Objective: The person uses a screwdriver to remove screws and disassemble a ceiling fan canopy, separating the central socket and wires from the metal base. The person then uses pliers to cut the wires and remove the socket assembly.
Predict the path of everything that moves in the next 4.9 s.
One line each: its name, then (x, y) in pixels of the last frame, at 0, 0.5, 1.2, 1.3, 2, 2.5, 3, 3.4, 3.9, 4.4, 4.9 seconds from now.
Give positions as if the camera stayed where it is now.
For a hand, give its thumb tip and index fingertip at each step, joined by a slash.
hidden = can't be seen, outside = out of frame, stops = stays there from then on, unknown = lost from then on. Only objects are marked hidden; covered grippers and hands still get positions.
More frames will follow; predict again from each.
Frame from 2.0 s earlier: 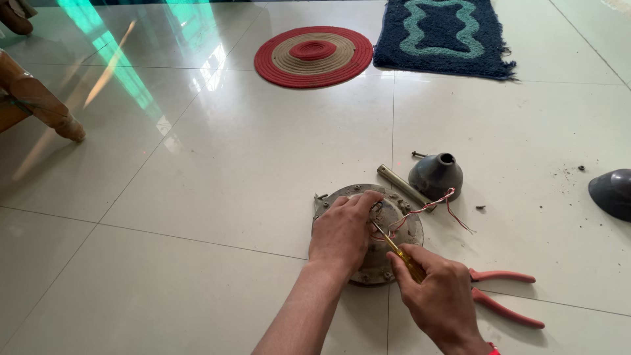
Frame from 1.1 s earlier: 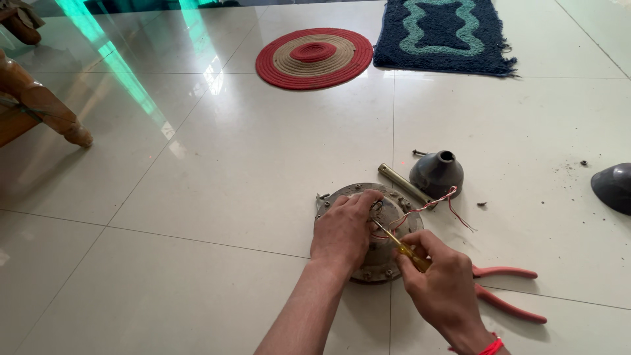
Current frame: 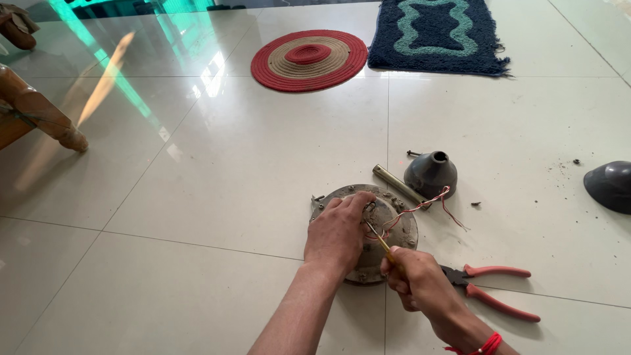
right hand: (397, 248)/(388, 273) (386, 255)/(390, 256) (400, 248)/(385, 267) (396, 247)/(382, 266) (399, 247)/(388, 265) (408, 240)/(402, 262) (402, 246)/(392, 265) stops

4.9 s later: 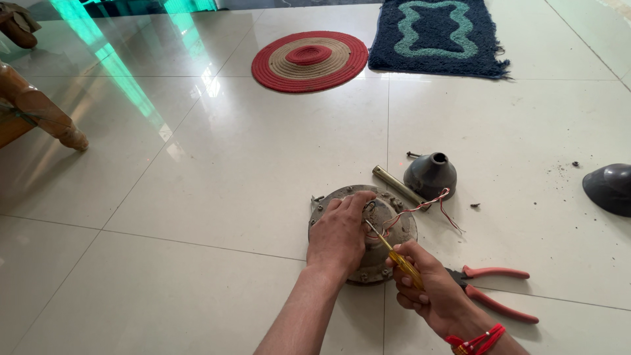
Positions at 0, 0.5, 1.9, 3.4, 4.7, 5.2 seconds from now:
yellow-handled screwdriver: (392, 253) (395, 250) (389, 239) (391, 258) stops
twisted red and white wire: (430, 202) (430, 202) (424, 217) (425, 201) (433, 207) (434, 208)
left hand: (362, 225)/(368, 196) (365, 227)/(368, 196) (353, 228)/(350, 237) (359, 230)/(357, 228) (357, 231)/(352, 226) (356, 231)/(352, 225)
right hand: (399, 247)/(391, 267) (403, 243)/(390, 259) (394, 243)/(381, 251) (399, 253)/(387, 273) stops

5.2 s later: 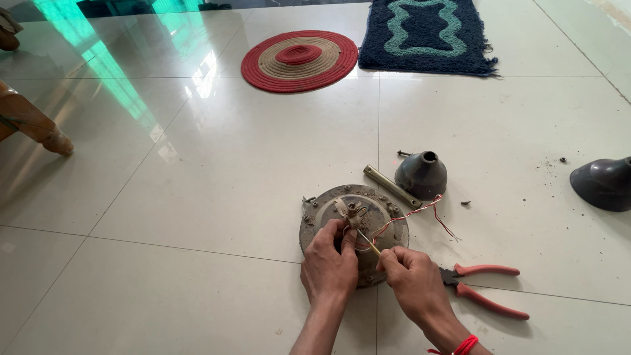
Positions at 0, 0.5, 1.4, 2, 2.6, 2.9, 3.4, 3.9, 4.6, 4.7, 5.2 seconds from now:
right hand: (384, 251)/(384, 275) (382, 251)/(374, 265) (383, 244)/(372, 262) (375, 257)/(384, 263) (384, 244)/(387, 269) (374, 248)/(384, 265) (392, 251)/(377, 263) (389, 246)/(370, 258) (393, 245)/(378, 274) (383, 246)/(386, 270) (375, 253)/(394, 270)

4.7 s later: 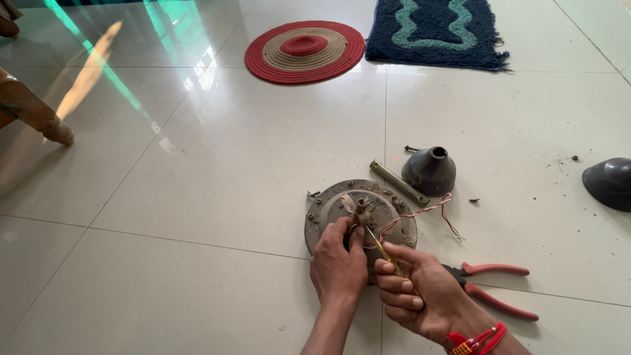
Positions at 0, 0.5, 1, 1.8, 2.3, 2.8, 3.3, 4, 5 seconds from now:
yellow-handled screwdriver: (388, 258) (389, 252) (392, 257) (392, 252) (394, 260) (392, 251) (393, 253) (397, 242) (387, 249)
twisted red and white wire: (434, 207) (438, 210) (427, 206) (430, 208) (428, 211) (431, 211) (418, 208) (426, 214) (443, 215)
left hand: (357, 228)/(354, 224) (356, 228)/(353, 224) (357, 225)/(354, 223) (357, 226)/(355, 224) (357, 226)/(355, 225) (356, 229)/(355, 227) (361, 239)/(356, 226) (368, 240)/(371, 233) (348, 219)/(354, 188)
right hand: (388, 242)/(391, 267) (380, 249)/(398, 267) (403, 248)/(394, 264) (387, 251)/(403, 267) (403, 245)/(394, 269) (386, 250)/(393, 276) (400, 245)/(398, 273) (400, 239)/(397, 263) (387, 252)/(386, 267)

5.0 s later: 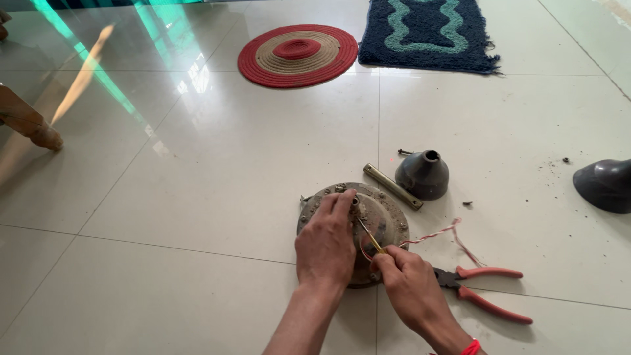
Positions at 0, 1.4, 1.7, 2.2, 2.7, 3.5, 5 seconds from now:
right hand: (381, 256)/(381, 271) (380, 255)/(379, 273) (383, 250)/(367, 263) (366, 250)/(380, 271) (386, 243)/(379, 274) (373, 259)/(379, 262) (392, 248)/(387, 276)

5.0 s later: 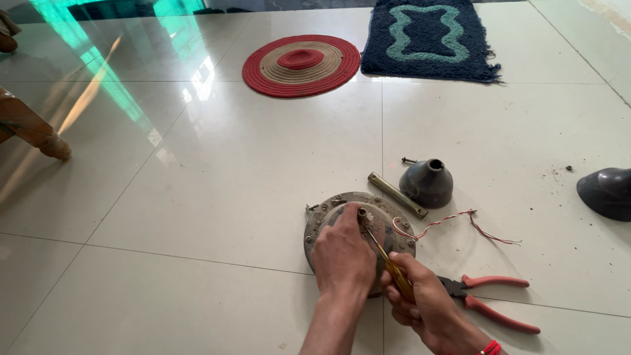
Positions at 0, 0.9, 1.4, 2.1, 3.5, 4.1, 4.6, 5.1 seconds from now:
left hand: (358, 232)/(354, 208) (352, 207)/(351, 211) stops
right hand: (397, 256)/(392, 285) (399, 249)/(402, 262) (386, 258)/(398, 256) (383, 263)/(384, 259) (390, 255)/(381, 277) (388, 251)/(377, 273) (390, 251)/(383, 279) (398, 249)/(386, 280)

